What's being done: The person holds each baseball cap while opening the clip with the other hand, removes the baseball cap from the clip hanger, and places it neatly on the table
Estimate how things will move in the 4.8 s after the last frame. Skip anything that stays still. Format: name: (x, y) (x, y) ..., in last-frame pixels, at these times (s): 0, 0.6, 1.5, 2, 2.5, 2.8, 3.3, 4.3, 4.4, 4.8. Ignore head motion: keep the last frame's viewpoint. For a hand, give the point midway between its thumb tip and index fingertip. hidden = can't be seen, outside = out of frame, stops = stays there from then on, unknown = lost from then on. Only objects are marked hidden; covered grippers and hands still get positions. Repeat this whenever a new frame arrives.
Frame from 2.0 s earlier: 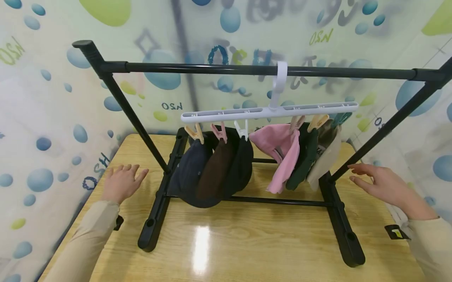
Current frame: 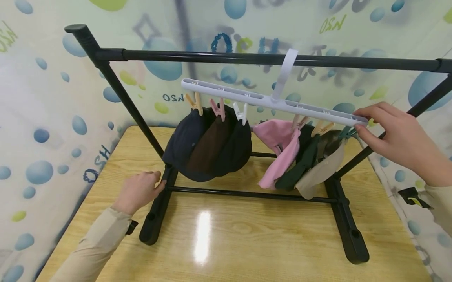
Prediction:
white clip hanger: (274, 103) (270, 104) (261, 107) (257, 106) (259, 108) stops
beige baseball cap: (323, 168) (315, 180) (273, 204) (269, 208) (262, 207) (260, 207) (261, 204) (258, 209) (258, 209) (254, 211)
dark green baseball cap: (300, 163) (293, 167) (265, 172) (254, 168) (250, 171) stops
pink baseball cap: (280, 148) (273, 156) (250, 154) (241, 154) stops
black baseball cap: (237, 147) (239, 143) (239, 129) (239, 125) (242, 126) (244, 123) stops
brown baseball cap: (210, 145) (209, 138) (210, 116) (219, 106) (222, 105) (225, 101) stops
navy baseball cap: (182, 142) (184, 129) (199, 98) (216, 87) (222, 86) (227, 83) stops
left hand: (157, 185) (183, 181) (240, 191) (265, 198) (261, 207) (256, 207) (255, 204) (251, 208) stops
right hand: (353, 122) (352, 138) (301, 170) (272, 180) (264, 182) (268, 179) (282, 178) (267, 190) stops

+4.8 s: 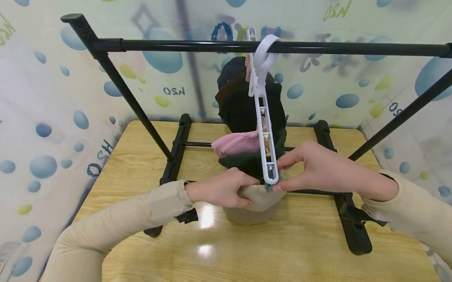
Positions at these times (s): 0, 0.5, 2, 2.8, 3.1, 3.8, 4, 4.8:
beige baseball cap: (256, 204) (254, 208) (190, 178) (182, 165) (184, 170) (191, 182) (191, 182) (196, 183)
left hand: (250, 202) (249, 199) (163, 166) (158, 147) (156, 152) (156, 170) (154, 172) (150, 160)
right hand: (268, 185) (269, 179) (282, 182) (281, 179) stops

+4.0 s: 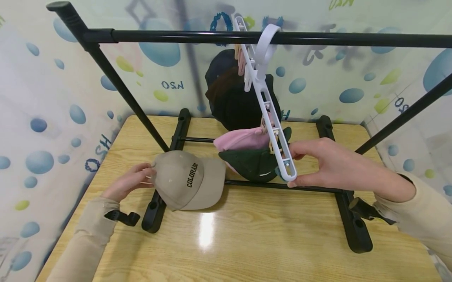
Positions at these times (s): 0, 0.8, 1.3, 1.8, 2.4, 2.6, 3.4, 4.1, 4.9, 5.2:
beige baseball cap: (187, 181) (198, 196) stops
dark green baseball cap: (253, 163) (253, 163) (253, 163) (253, 163) (253, 163) (253, 163) (257, 168) (260, 170) (266, 192) (266, 190)
left hand: (152, 169) (148, 157) (166, 155) (190, 163) (208, 161) (216, 162) (248, 162) (255, 162) (255, 168) (258, 169)
right hand: (283, 176) (283, 176) (282, 176) (283, 175) (282, 176) (281, 177) (278, 180) (280, 184) (283, 155) (278, 156)

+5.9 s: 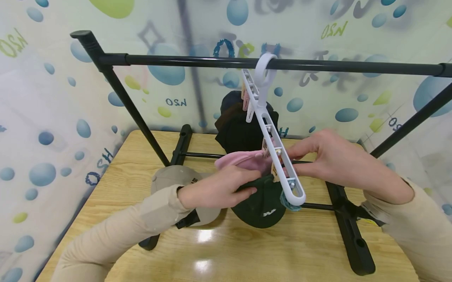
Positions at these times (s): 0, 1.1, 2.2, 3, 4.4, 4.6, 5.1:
dark green baseball cap: (260, 201) (244, 206) (210, 201) (199, 176) (206, 191) stops
left hand: (254, 188) (230, 199) (188, 189) (175, 165) (175, 175) (172, 179) (166, 176)
right hand: (273, 168) (281, 169) (282, 165) stops

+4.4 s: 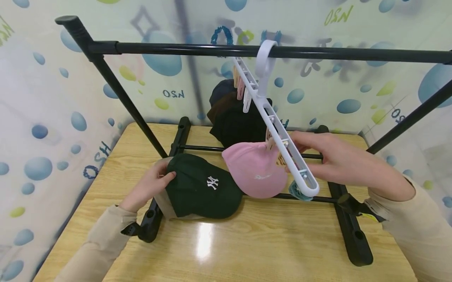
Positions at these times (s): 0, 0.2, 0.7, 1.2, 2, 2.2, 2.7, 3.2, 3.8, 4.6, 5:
dark green baseball cap: (202, 187) (202, 188) (202, 188) (204, 197) stops
pink baseball cap: (256, 168) (256, 168) (256, 168) (256, 168) (256, 168) (256, 168) (258, 176) (258, 175) (256, 174) (256, 179) (254, 179)
left hand: (173, 169) (170, 173) (163, 170) (164, 162) (193, 162) (201, 162) (232, 157) (250, 163) (245, 165) stops
right hand: (278, 156) (278, 156) (280, 157) (277, 159) (288, 160) (289, 158) (287, 160) (282, 162) (282, 154) (262, 143) (260, 145)

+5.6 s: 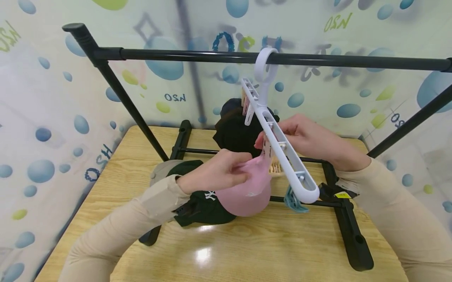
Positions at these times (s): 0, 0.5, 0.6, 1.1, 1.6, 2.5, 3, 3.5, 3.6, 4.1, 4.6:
white clip hanger: (266, 118) (265, 118) (265, 118) (270, 118) (273, 118) (271, 117) (271, 117) (271, 117) (271, 117) (272, 117) (276, 117)
pink baseball cap: (246, 188) (235, 193) (232, 194) (225, 193) (216, 190) (214, 185) (222, 190) (222, 193) stops
left hand: (243, 174) (233, 179) (231, 179) (218, 178) (206, 171) (205, 165) (203, 169) (192, 182) (190, 184) (183, 189) (186, 172)
right hand: (259, 144) (259, 148) (259, 149) (265, 148) (270, 148) (265, 149) (266, 150) (263, 149) (264, 150) (265, 150) (268, 148)

